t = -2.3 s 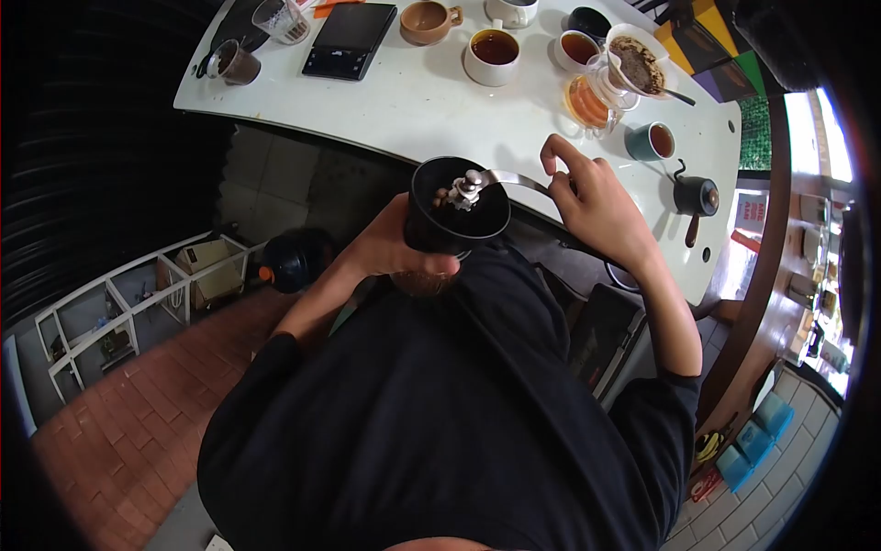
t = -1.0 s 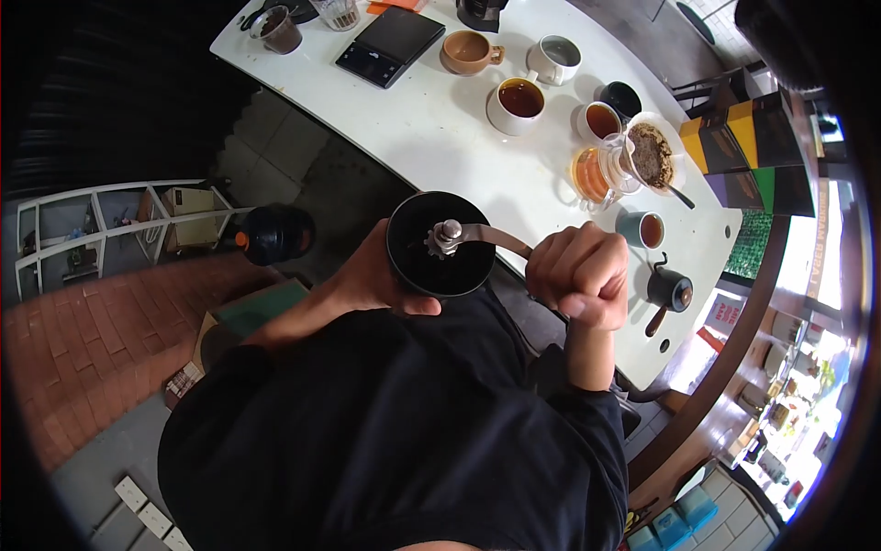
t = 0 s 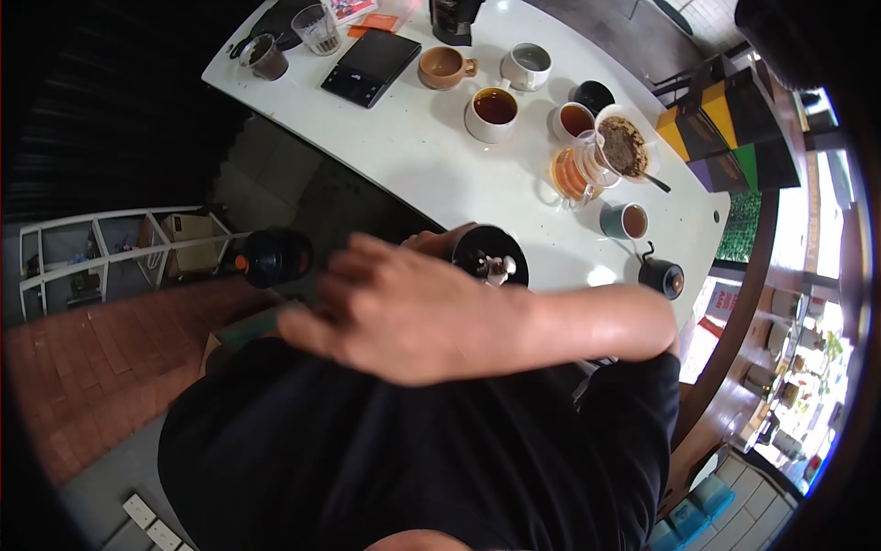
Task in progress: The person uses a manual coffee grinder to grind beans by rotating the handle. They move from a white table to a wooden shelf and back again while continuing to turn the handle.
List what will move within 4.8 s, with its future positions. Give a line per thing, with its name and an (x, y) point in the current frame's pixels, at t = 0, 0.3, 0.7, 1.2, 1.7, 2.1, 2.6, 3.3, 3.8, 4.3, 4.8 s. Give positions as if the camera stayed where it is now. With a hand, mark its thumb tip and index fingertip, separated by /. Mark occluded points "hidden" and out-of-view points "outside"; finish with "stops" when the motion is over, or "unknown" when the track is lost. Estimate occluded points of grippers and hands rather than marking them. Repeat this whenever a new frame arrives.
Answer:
black manual coffee grinder: (486, 259) (465, 276) (439, 267) (419, 234) (448, 221) (429, 236) (387, 192) (393, 165) (356, 97) (371, 134) (346, 149)
left hand: (477, 319)/(483, 241) (444, 346)/(478, 253) (406, 308)/(454, 240) (395, 254)/(442, 222) (450, 286)/(469, 229) (404, 284)/(432, 236) (363, 211)/(406, 188) (366, 228)/(401, 155) (343, 148)/(379, 122) (349, 187)/(388, 136) (328, 197)/(365, 134)
right hand: (334, 342)/(309, 314) (366, 194)/(328, 189) (452, 164)/(420, 163) (500, 288)/(475, 276) (338, 323)/(335, 306) (390, 131)/(369, 132) (485, 190)/(449, 152) (341, 80)/(321, 78) (341, 151)/(318, 130) (328, 67)/(284, 53) (425, 165)/(391, 144)

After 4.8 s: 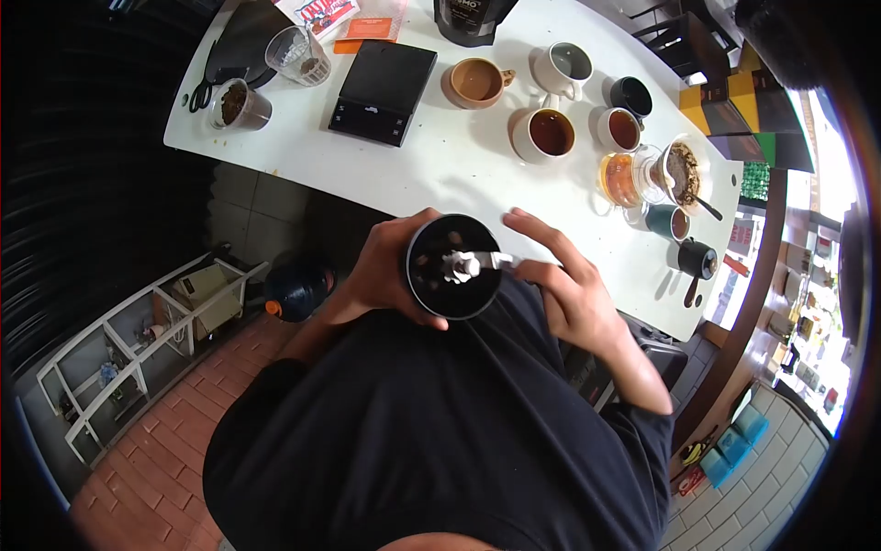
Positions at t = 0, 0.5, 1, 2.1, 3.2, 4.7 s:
black manual coffee grinder: (453, 267) (510, 257) (599, 302) (630, 338) (586, 364) (619, 365)
left hand: (452, 329)/(458, 231) (497, 310)/(517, 231) (558, 336)/(573, 247) (610, 362)/(607, 300) (567, 404)/(585, 325) (567, 351)/(618, 305)
right hand: (549, 277)/(521, 271) (596, 289)/(585, 274) (670, 366)/(666, 364) (560, 441)/(564, 437) (538, 298)/(517, 291) (683, 402)/(674, 426)

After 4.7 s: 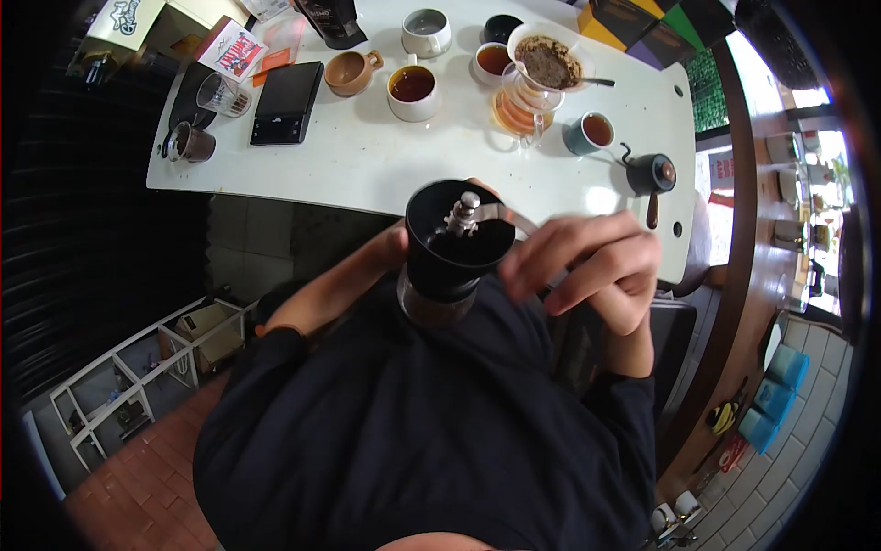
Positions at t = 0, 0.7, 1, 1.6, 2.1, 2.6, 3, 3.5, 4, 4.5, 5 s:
black manual coffee grinder: (453, 244) (430, 243) (437, 232) (433, 239) (430, 214) (457, 212) (475, 213) (464, 216) (460, 274) (439, 254) (474, 213)
left hand: (387, 243)/(491, 206) (432, 326)/(437, 193) (436, 319)/(439, 175) (467, 282)/(446, 215) (460, 256)/(459, 206) (457, 284)/(470, 210) unknown
right hand: (583, 279)/(559, 307) (561, 313)/(571, 340) (558, 306)/(557, 329) (553, 308)/(551, 325) (529, 236)/(524, 252) (412, 330)/(377, 325) (347, 301)/(338, 286) (323, 332)/(273, 310) (367, 189)/(365, 187) (536, 220)/(526, 211) (444, 342)/(436, 336)

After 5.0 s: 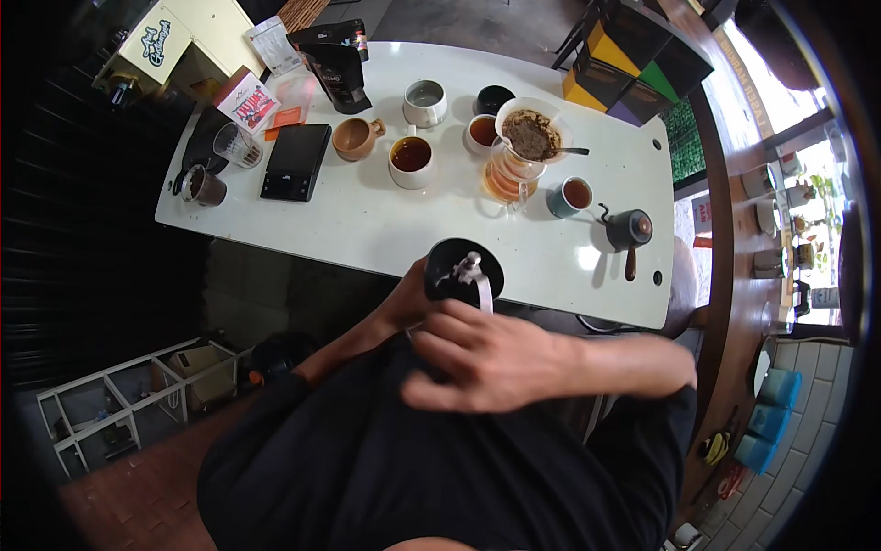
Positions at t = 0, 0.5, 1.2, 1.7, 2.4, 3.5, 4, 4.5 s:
black manual coffee grinder: (463, 275) (450, 309) (490, 281) (480, 303) (455, 290) (387, 252) (379, 238) (407, 232)
left hand: (472, 293)/(464, 262) (447, 368)/(453, 276) (490, 310)/(487, 259) (466, 354)/(467, 264) (439, 325)/(470, 264) (381, 302)/(404, 222) (361, 276)/(407, 219) (378, 258)/(436, 221)
right hand: (436, 382)/(429, 376) (448, 206)/(424, 192) (453, 394)/(452, 383) (378, 218)/(360, 213) (549, 271)/(546, 270) (463, 201)/(461, 197) (447, 221)/(446, 217) (471, 243)/(475, 242)

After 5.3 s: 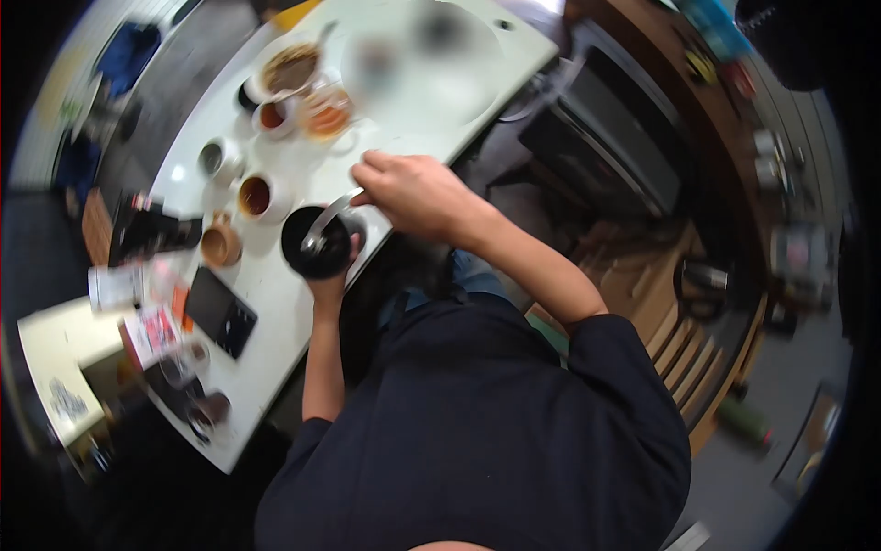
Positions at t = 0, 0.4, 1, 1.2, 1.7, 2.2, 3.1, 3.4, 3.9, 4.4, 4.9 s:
black manual coffee grinder: (318, 244) (489, 288) (625, 419) (627, 422) (627, 414) (623, 409) (624, 412) (621, 409) (628, 409) (622, 418) (610, 413)
left hand: (357, 237)/(328, 213) (480, 301)/(488, 260) (603, 427)/(633, 406) (606, 426)/(634, 412) (607, 415)/(632, 408) (604, 411)/(621, 403) (605, 408)/(616, 405) (605, 405)/(619, 399) (599, 410)/(622, 396) (605, 420)/(621, 406) (595, 408)/(599, 398)
right hand: (358, 200)/(374, 185) (553, 334)/(563, 333) (619, 449)/(608, 456) (620, 449)/(609, 453) (621, 438)/(612, 440) (618, 432)/(609, 432) (617, 403)/(620, 404) (634, 371)/(634, 375) (645, 376)/(643, 383) (648, 377)/(649, 379) (652, 380)/(651, 377)

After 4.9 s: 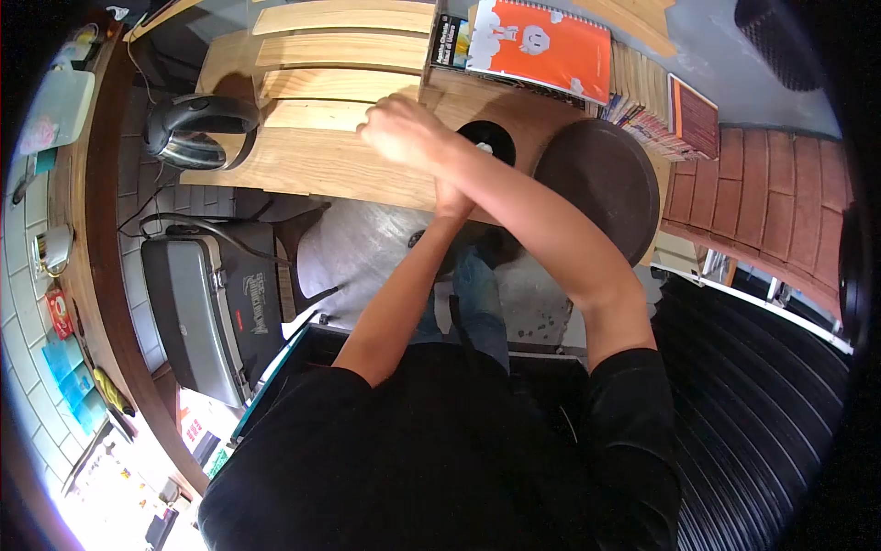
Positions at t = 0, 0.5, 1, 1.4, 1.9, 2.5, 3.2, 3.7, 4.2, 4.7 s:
black manual coffee grinder: (485, 149) (479, 152) (482, 154) (488, 156) (470, 461) (415, 461) (421, 407) (483, 180) (488, 166) (504, 165)
left hand: (489, 167)/(471, 145) (500, 171)/(468, 127) (496, 182)/(476, 129) (489, 189)/(480, 136) (426, 502)/(482, 441) (395, 498)/(421, 434) (422, 433)/(426, 344) (497, 207)/(468, 141) (495, 194)/(479, 128) (517, 190)/(509, 124)
right hand: (381, 136)/(378, 135) (401, 96)/(394, 98) (415, 83)/(406, 82) (436, 65)/(431, 67) (529, 313)/(513, 332) (510, 442)/(474, 445) (549, 424)/(512, 439) (569, 196)/(557, 179) (558, 189)/(549, 179) (547, 204)/(541, 189)

